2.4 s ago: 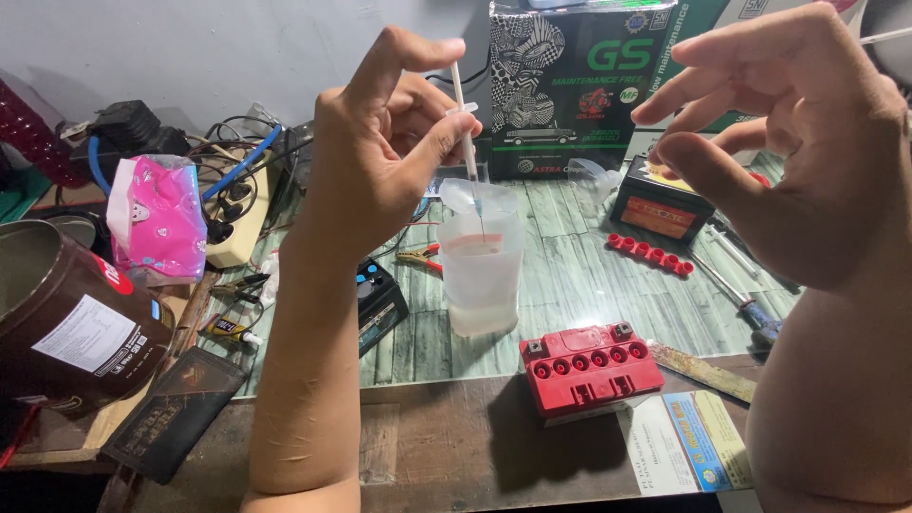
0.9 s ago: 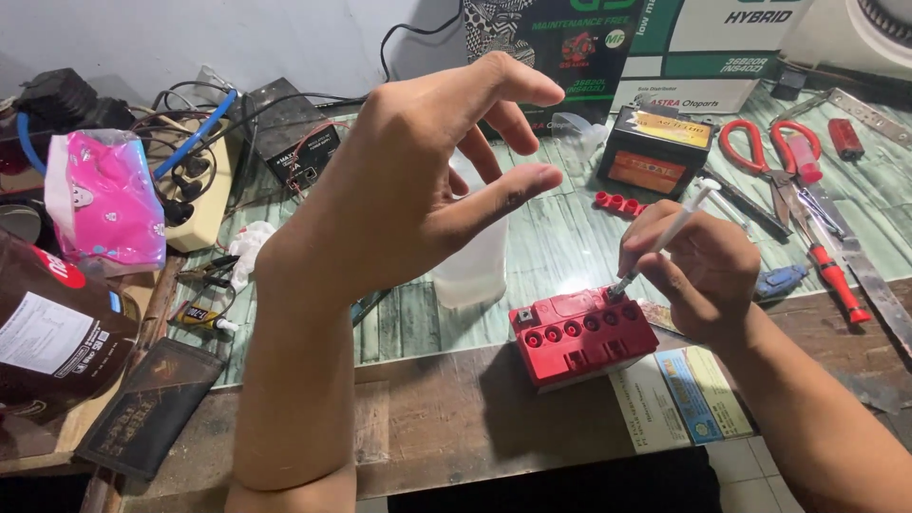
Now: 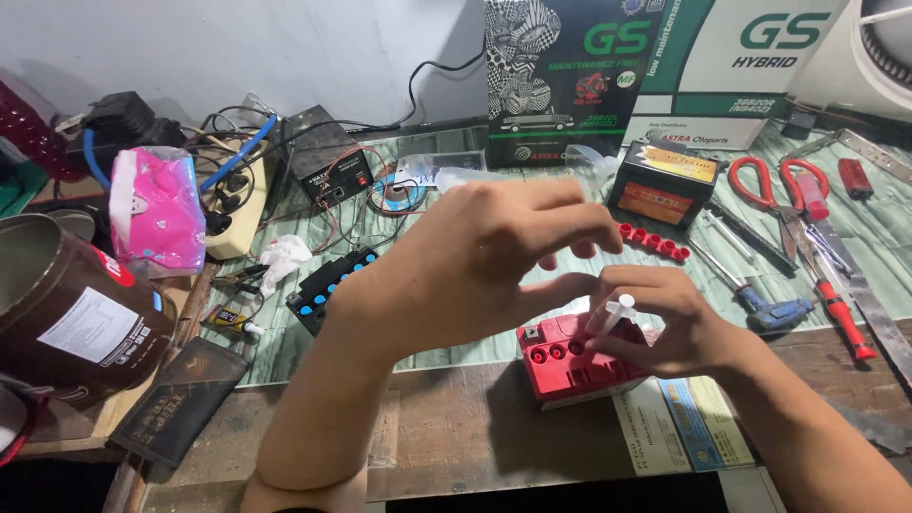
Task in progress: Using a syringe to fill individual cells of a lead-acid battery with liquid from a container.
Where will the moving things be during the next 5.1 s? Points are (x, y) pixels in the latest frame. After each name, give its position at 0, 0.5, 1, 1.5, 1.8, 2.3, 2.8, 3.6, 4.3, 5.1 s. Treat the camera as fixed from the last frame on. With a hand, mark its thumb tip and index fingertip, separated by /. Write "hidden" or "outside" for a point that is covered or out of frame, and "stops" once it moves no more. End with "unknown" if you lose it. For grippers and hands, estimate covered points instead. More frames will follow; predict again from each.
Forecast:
thin white plastic syringe: (608, 323) (612, 321) (615, 318) (594, 339) (594, 338) (600, 323) (614, 299) (595, 323) (515, 145) (610, 141)
left hand: (598, 289)/(602, 254) (601, 296)/(623, 302) (611, 282)/(625, 297) (626, 286)/(644, 269) (634, 270)/(655, 250) (620, 253)/(641, 226) (603, 241)/(657, 211) (675, 222)/(665, 231) (535, 163)/(570, 15) (588, 141)/(583, 20)
right hand: (585, 348)/(596, 332) (619, 305)/(620, 292) (643, 305)/(615, 292) (643, 299)/(628, 257) (642, 298)/(619, 258) (645, 301)/(628, 293) (639, 300)/(619, 302) (634, 313)/(677, 260) (520, 157)/(608, 61) (631, 124)/(707, 48)

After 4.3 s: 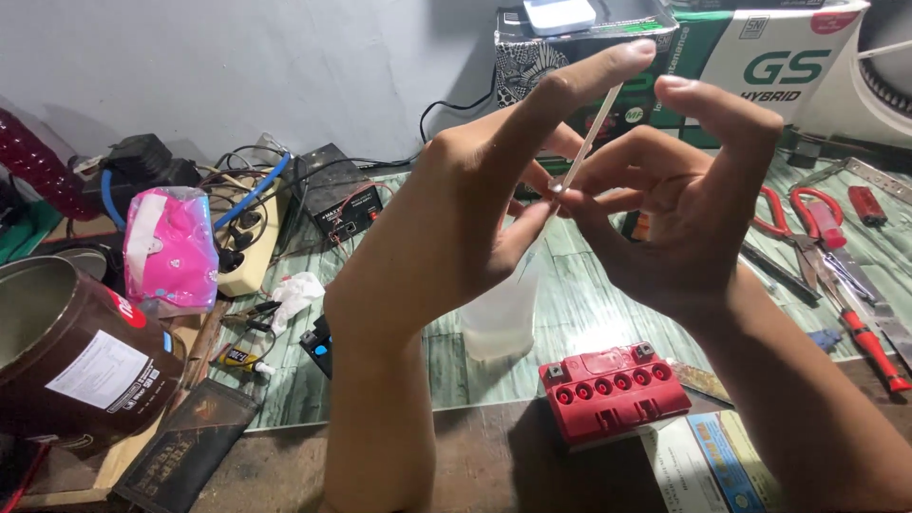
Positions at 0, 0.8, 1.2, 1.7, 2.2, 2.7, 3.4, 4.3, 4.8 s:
thin white plastic syringe: (557, 191) (653, 186) (682, 315) (689, 321) (680, 327) (671, 334) (658, 352) (670, 340) (672, 324)
left hand: (571, 206)/(626, 69) (627, 184)/(631, 71) (646, 185)/(605, 62) (665, 191)/(646, 106) (736, 265)/(725, 239) (682, 340)/(678, 330) (667, 319)/(682, 328) (669, 324)/(697, 334) (660, 317)/(697, 316)
right hand: (559, 201)/(658, 111) (676, 168)/(755, 96) (712, 289)/(722, 269) (708, 301)/(718, 281) (687, 343)/(695, 337) (693, 338)/(703, 340) (663, 337)/(678, 339) (709, 316)/(706, 258) (697, 256)/(711, 221)

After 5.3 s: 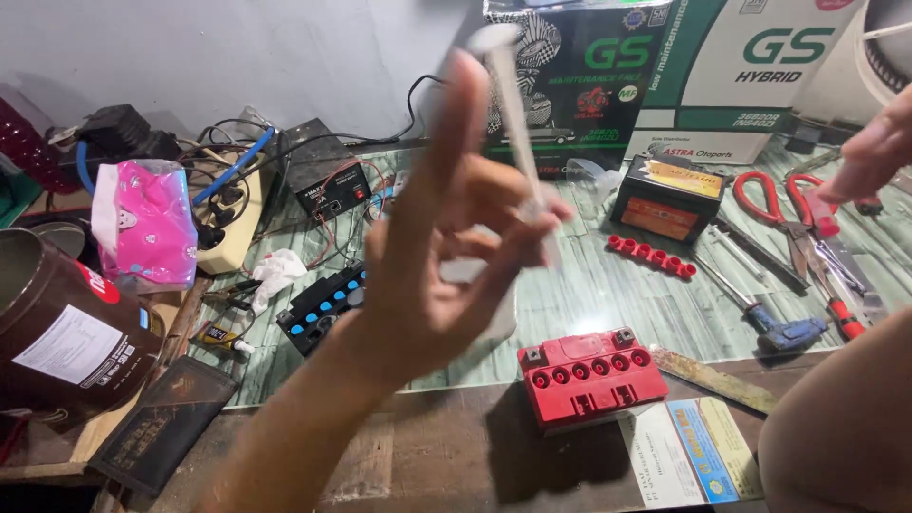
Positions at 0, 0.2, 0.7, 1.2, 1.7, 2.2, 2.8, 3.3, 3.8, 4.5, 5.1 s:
thin white plastic syringe: (533, 200) (442, 126) (458, 156) (638, 274) (714, 294) (719, 302) (702, 293) (694, 301) (653, 341) (661, 334) (664, 334)
left hand: (540, 213)/(457, 97) (455, 132)/outside (460, 131)/(435, 99) (642, 288)/(611, 160) (737, 318)/(686, 208) (726, 326)/(724, 307) (712, 309)/(704, 304) (712, 313)/(698, 315) (640, 291)/(652, 294) (669, 307)/(671, 297) (675, 311)/(671, 304)

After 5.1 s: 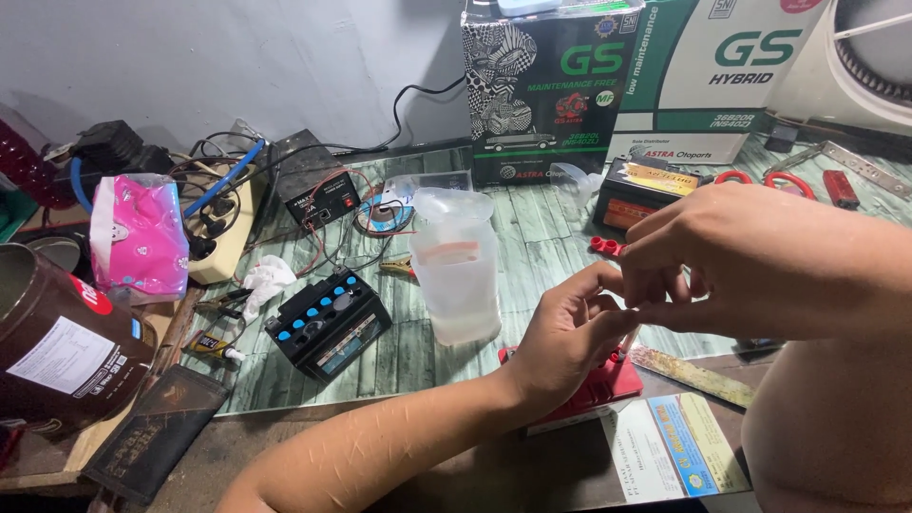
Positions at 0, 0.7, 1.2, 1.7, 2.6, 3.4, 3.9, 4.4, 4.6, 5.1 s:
thin white plastic syringe: (631, 332) (636, 333) (636, 332) (636, 329) (636, 326) (637, 326) (641, 324) (642, 321) (641, 321) (650, 311)
right hand: (630, 317)/(659, 320) (645, 315)/(655, 296) (657, 312)/(661, 291) (656, 307)/(667, 281) (669, 293)/(674, 274) (670, 281)/(681, 270) (668, 277)/(682, 263) (666, 269)/(713, 263) (666, 266)/(725, 259) (659, 262)/(693, 248)

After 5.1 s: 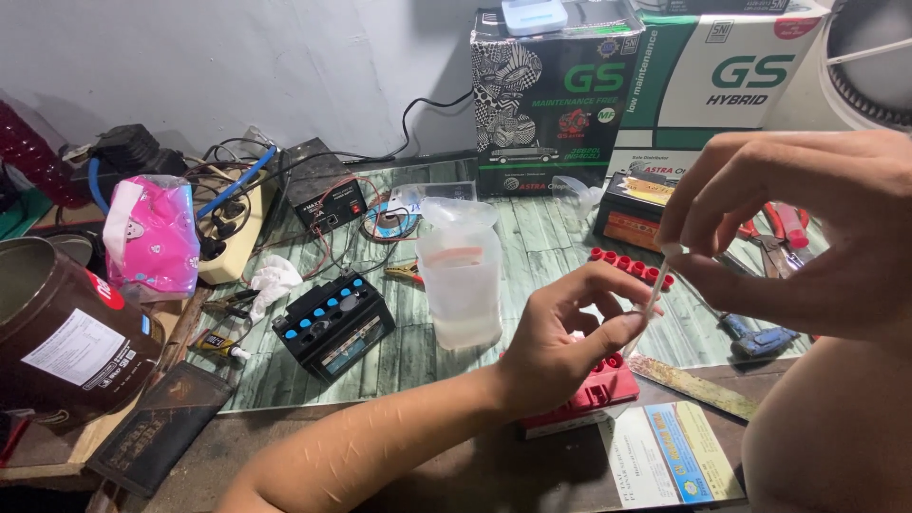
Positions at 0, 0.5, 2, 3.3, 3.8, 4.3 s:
thin white plastic syringe: (646, 312) (438, 161) (432, 170) (622, 269) (614, 307) (633, 324)
left hand: (641, 321)/(645, 302) (447, 157)/(340, 35) (433, 139)/(417, 121) (633, 276)/(626, 255) (617, 280)/(598, 289) (655, 306)/(650, 291)
right hand: (654, 264)/(686, 251) (752, 164)/(801, 113) (712, 169)/(743, 126) (641, 301)/(635, 297) (626, 308)/(683, 297) (668, 320)/(667, 300)

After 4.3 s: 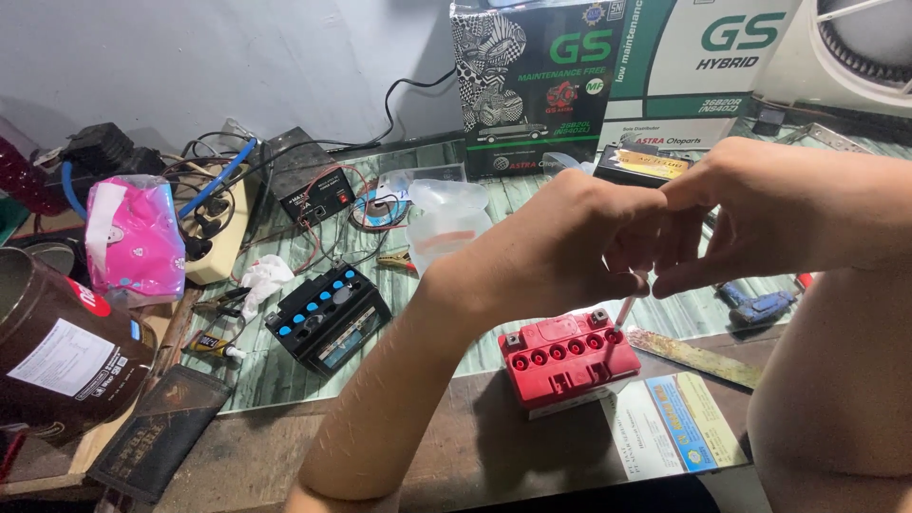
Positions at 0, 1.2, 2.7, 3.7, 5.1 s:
thin white plastic syringe: (630, 301) (629, 308) (629, 306) (634, 299) (604, 190)
left hand: (652, 282)/(646, 267) (634, 322)/(633, 300) (626, 292)/(634, 304) (640, 309)/(632, 308) (603, 218)/(617, 144)
right hand: (665, 295)/(663, 274) (645, 302)/(673, 303) (661, 282)/(659, 288) (669, 255)/(675, 259) (686, 169)/(716, 48)

